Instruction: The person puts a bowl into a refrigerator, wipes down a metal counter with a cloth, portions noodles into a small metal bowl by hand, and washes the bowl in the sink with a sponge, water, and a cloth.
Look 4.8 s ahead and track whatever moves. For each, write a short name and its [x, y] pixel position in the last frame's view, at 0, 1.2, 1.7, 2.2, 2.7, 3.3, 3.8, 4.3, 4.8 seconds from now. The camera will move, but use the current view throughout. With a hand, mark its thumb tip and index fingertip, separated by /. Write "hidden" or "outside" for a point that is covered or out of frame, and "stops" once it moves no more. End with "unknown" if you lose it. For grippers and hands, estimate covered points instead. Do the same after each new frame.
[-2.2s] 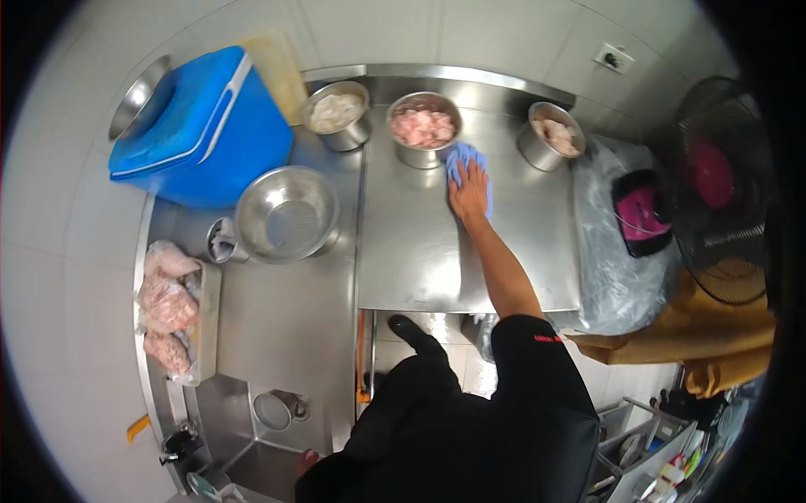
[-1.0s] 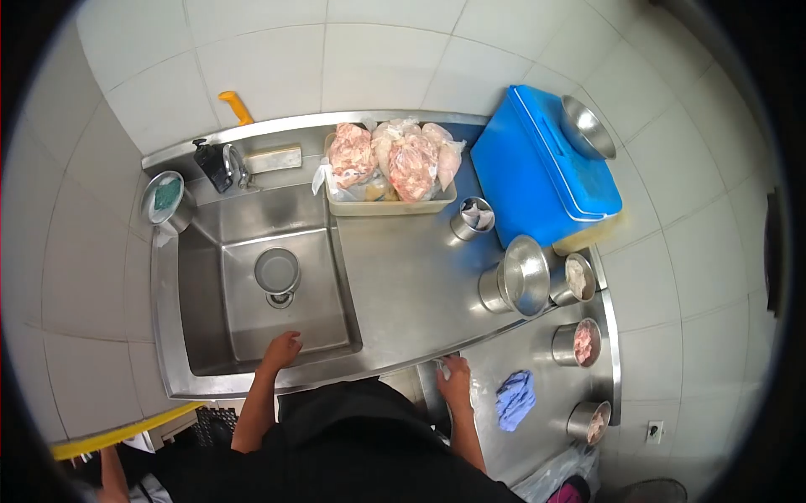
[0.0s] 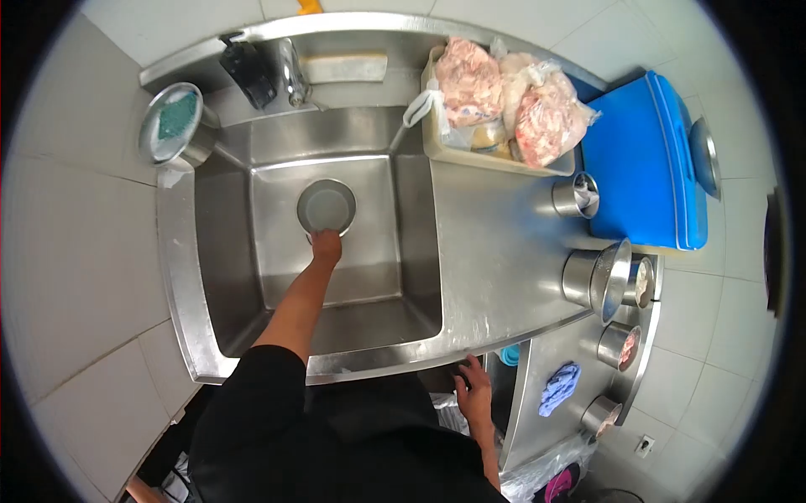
stainless steel pot: [326, 209] [318, 289] [255, 271] [263, 242] [296, 210] [317, 205] [300, 197] [312, 217] [322, 228]
green sponge: [176, 114] [176, 114] [176, 114] [167, 123] [265, 152] [297, 138] [254, 157] hidden hidden
chrome faucet handle: [306, 102] [306, 102] [276, 98] [308, 88] stops
left hand: [336, 236]/[335, 237] [277, 265]/[282, 278] [265, 271]/[262, 280] [250, 243]/[258, 243] [240, 176]/[259, 183] [268, 171]/[277, 174] [243, 197]/[261, 190] [257, 173]/[262, 177] [253, 181]/[274, 196]
right hand: [460, 376]/[463, 366] [357, 245]/[353, 227] [255, 121]/[254, 108] [164, 145]/[169, 128] [257, 149]/[271, 142] [272, 138]/[290, 126] [260, 180]/[244, 158] [266, 155]/[288, 154] [290, 158]/[301, 171]

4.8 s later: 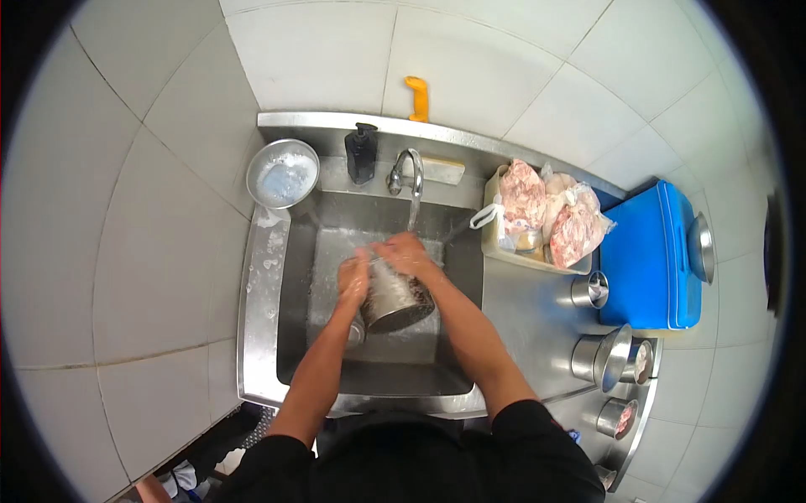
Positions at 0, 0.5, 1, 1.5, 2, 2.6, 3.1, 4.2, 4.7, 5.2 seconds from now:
stainless steel pot: [397, 296] [391, 242] [375, 244] [375, 247] [371, 254] [388, 255] [407, 255] [401, 258] [398, 267] [385, 216]
green sponge: hidden hidden hidden hidden hidden [370, 273] hidden hidden [335, 193] [274, 175]
left hand: [356, 247]/[363, 262] [353, 234]/[361, 236] [340, 247]/[355, 247] [340, 248]/[354, 251] [355, 250]/[348, 253] [363, 266]/[348, 243] [378, 272]/[366, 239] [380, 276]/[364, 243] [380, 274]/[364, 249] [392, 260]/[395, 249]
right hand: [390, 238]/[392, 249] [380, 274]/[379, 257] [366, 274]/[365, 254] [363, 281]/[352, 259] [366, 292]/[359, 269] [382, 286]/[378, 273] [381, 251]/[384, 245] [388, 257]/[387, 252] [350, 207]/[346, 196] [405, 223]/[398, 221]

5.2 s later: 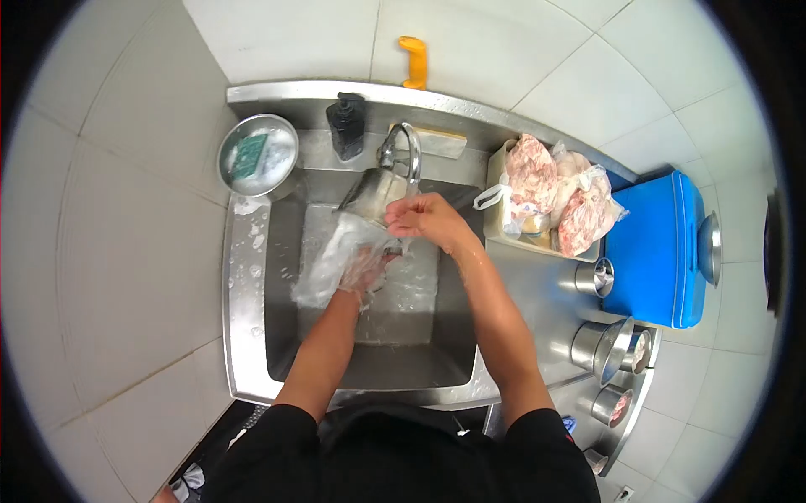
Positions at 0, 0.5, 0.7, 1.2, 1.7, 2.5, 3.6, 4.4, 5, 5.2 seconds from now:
stainless steel pot: [375, 204] [429, 242] [415, 242] [405, 220] [400, 219] [394, 246] [401, 270] [401, 256] [409, 252] [395, 230]
left hand: [384, 246]/[388, 232] [428, 215]/[428, 214] [414, 227]/[413, 226] [376, 230]/[370, 228] [367, 215]/[398, 214] [387, 226]/[390, 213] [387, 238]/[388, 236] [384, 240]/[382, 229] [407, 220]/[408, 213] [412, 229]/[408, 221]
right hand: [399, 212]/[391, 209] [364, 216]/[358, 213] [372, 223]/[367, 218] [394, 259]/[396, 245] [460, 217]/[439, 225] [397, 203]/[396, 203] [386, 233]/[399, 229] [398, 204]/[391, 208] [400, 209]/[407, 209] [410, 200]/[413, 195]

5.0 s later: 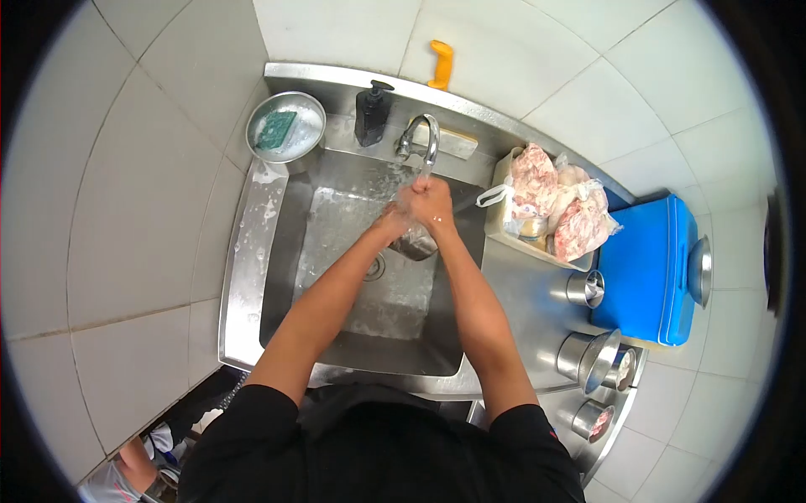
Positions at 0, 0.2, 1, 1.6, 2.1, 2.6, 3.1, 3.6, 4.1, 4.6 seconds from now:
blue cloth: [540, 440] [540, 440] [540, 440] [540, 440] [540, 440] [540, 440] [540, 440] [558, 429] [573, 411] [536, 432]
stainless steel pot: [414, 235] [404, 212] [408, 232] [419, 218] [402, 210] [326, 273] [364, 255] [467, 341] [512, 390] [519, 392]
chrome faucet handle: [414, 148] [414, 148] [431, 159] [410, 161] [416, 150] [419, 165] [422, 178] stops
left hand: [415, 207]/[417, 201] [420, 214]/[416, 207] [416, 240]/[415, 241] [438, 200]/[431, 200] [410, 216]/[412, 211] [306, 283]/[309, 279] [344, 280]/[350, 268] [449, 340]/[460, 332] [519, 374]/[519, 370] [528, 393]/[525, 389]
right hand: [412, 192]/[418, 192] [423, 184]/[425, 181] [429, 164]/[426, 154] [473, 216]/[470, 219] [424, 154]/[426, 145] [459, 341]/[472, 324] [507, 469]/[511, 467] [561, 439]/[563, 433] [575, 424]/[576, 403] [525, 432]/[533, 426]

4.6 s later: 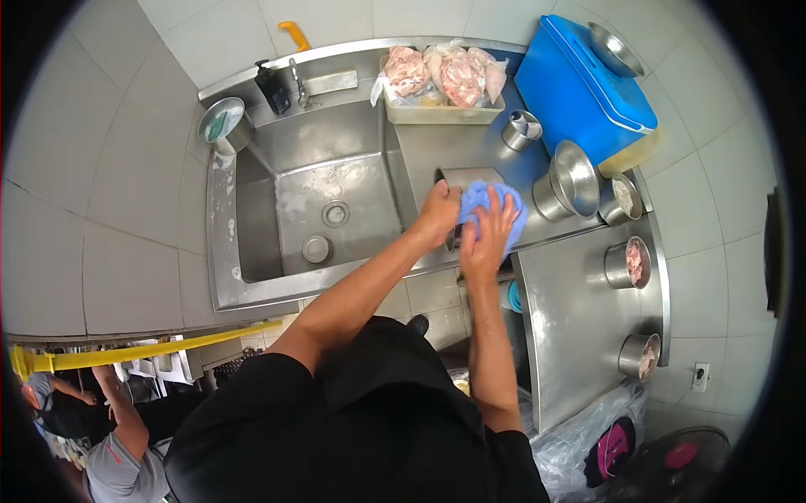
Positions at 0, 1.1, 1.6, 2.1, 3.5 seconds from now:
blue cloth: [491, 214] [481, 228] [440, 239] [474, 230] [568, 344]
stainless steel pot: [466, 204] [458, 198] [472, 229] [500, 249] [468, 192]
left hand: [459, 185]/[461, 188] [425, 197]/[428, 192] [451, 214]/[440, 181] [478, 262]/[473, 202] [335, 250]/[333, 244]
right hand: [474, 215]/[478, 204] [454, 227]/[450, 203] [437, 236]/[437, 216] [500, 213]/[491, 203] [447, 295]/[447, 280]

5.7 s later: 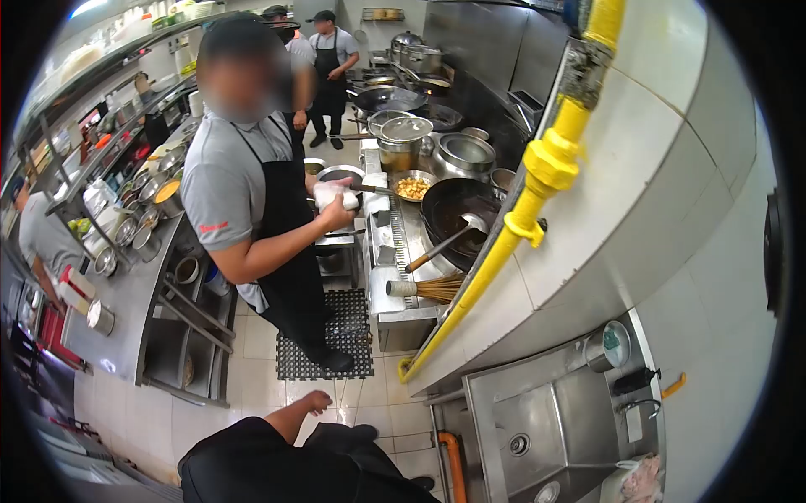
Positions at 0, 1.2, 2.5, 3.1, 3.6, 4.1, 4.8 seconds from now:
left hand: [330, 391]/[329, 392] [377, 454]/[381, 448] [383, 399]/[381, 394] [329, 498]/[323, 499] [330, 404]/[292, 413] [280, 341]/[279, 329] [172, 327]/[189, 294]
right hand: outside outside [517, 473]/[512, 475] [508, 461]/[505, 465] [520, 469]/[517, 474] [515, 471]/[511, 478] [499, 497]/[503, 501]

